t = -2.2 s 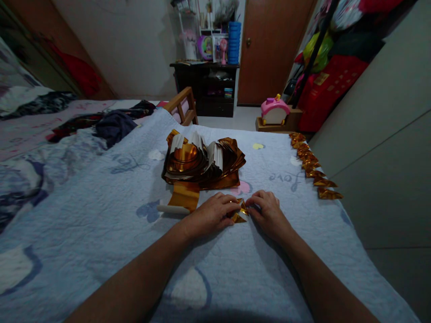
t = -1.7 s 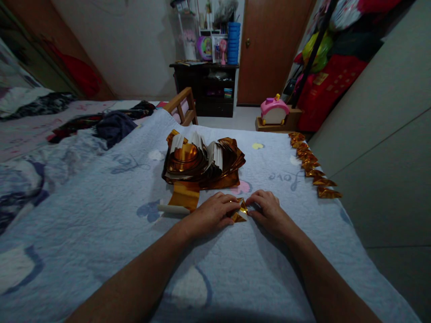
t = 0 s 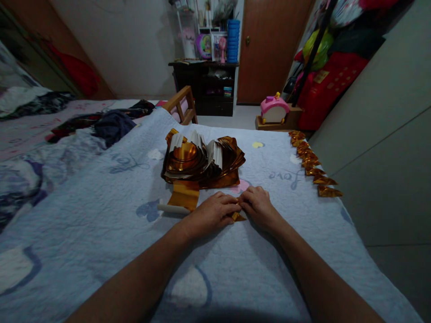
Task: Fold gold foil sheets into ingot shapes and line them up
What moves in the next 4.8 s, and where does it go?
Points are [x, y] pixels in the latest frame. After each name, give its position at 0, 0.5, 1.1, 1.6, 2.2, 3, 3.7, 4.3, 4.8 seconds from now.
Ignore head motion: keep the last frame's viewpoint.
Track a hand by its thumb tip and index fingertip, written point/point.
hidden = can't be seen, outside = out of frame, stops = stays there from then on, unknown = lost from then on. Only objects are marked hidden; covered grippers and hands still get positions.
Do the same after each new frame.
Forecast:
right hand: [241, 202]/[239, 206] [242, 202]/[239, 205] [241, 202]/[238, 205] [247, 201]/[243, 202] [248, 201]/[241, 197] [250, 206]/[245, 205] [245, 208]/[239, 201] [247, 205]/[242, 202] [246, 210]/[244, 202]

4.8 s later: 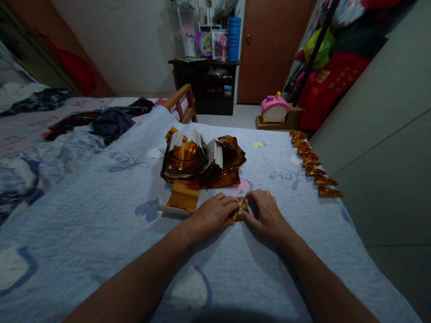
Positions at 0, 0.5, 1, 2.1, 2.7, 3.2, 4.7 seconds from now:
left hand: [235, 222]/[241, 211] [238, 221]/[242, 211] [241, 217]/[245, 211] stops
right hand: [246, 210]/[244, 202] [252, 203]/[251, 206] [251, 197]/[249, 199] [247, 200]/[244, 205] [246, 202]/[243, 206] [246, 202]/[242, 204] [253, 208]/[245, 201]

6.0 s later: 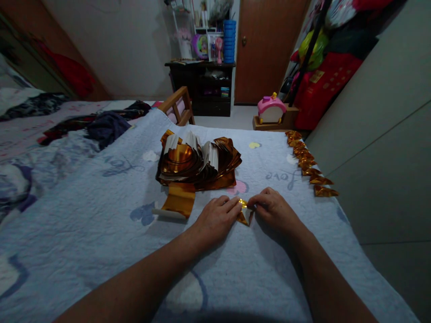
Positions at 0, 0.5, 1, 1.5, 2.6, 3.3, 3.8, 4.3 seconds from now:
left hand: [236, 216]/[244, 205] [236, 217]/[243, 207] [236, 217]/[242, 207] [236, 217]/[244, 206] [238, 213]/[238, 212] [235, 211]/[237, 210] [242, 213]/[242, 217] [236, 210]/[237, 211]
right hand: [258, 206]/[247, 208] [261, 204]/[251, 205] [253, 206]/[238, 201] [258, 204]/[244, 196] [248, 201]/[247, 206] [245, 202]/[244, 199] [242, 200]/[244, 200] [243, 199]/[245, 199]

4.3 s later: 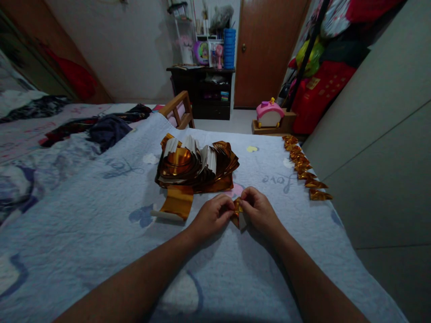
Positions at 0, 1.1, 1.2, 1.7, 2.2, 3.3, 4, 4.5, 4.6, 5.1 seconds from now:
folded gold foil sheet: [238, 214] [228, 216] [228, 216] [228, 218] [229, 217] [231, 216] [231, 210] stops
left hand: [233, 213]/[234, 213] [229, 205]/[232, 205] [229, 206]/[232, 207] [224, 206]/[224, 209] [217, 220]/[224, 222] [229, 223]/[228, 224] [225, 218]/[224, 220] [227, 215]/[223, 218] [225, 214]/[222, 217] [226, 209]/[221, 213]
right hand: [239, 201]/[241, 202] [239, 214]/[231, 214] [239, 215]/[232, 217] [238, 217]/[232, 222] [240, 217]/[234, 221] [243, 217]/[237, 221] [241, 214]/[236, 217] [241, 210]/[238, 212] stops

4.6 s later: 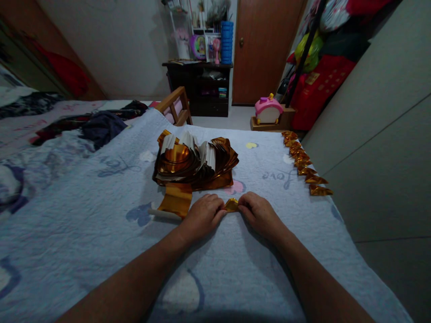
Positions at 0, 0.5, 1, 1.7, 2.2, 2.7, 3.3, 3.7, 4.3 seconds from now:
left hand: [225, 211]/[222, 214] [226, 207]/[221, 210] [226, 209]/[220, 212] [226, 210]/[226, 211] [228, 205]/[224, 207] [227, 210]/[227, 204] [229, 212]/[231, 207] [229, 207]/[229, 212] [233, 204]/[228, 214]
right hand: [242, 207]/[240, 209] [241, 205]/[241, 210] [252, 213]/[247, 207] [243, 206]/[242, 211] [241, 204]/[242, 209] [243, 205]/[242, 207] [245, 208]/[243, 209] [241, 206]/[238, 193] [238, 205]/[235, 212]

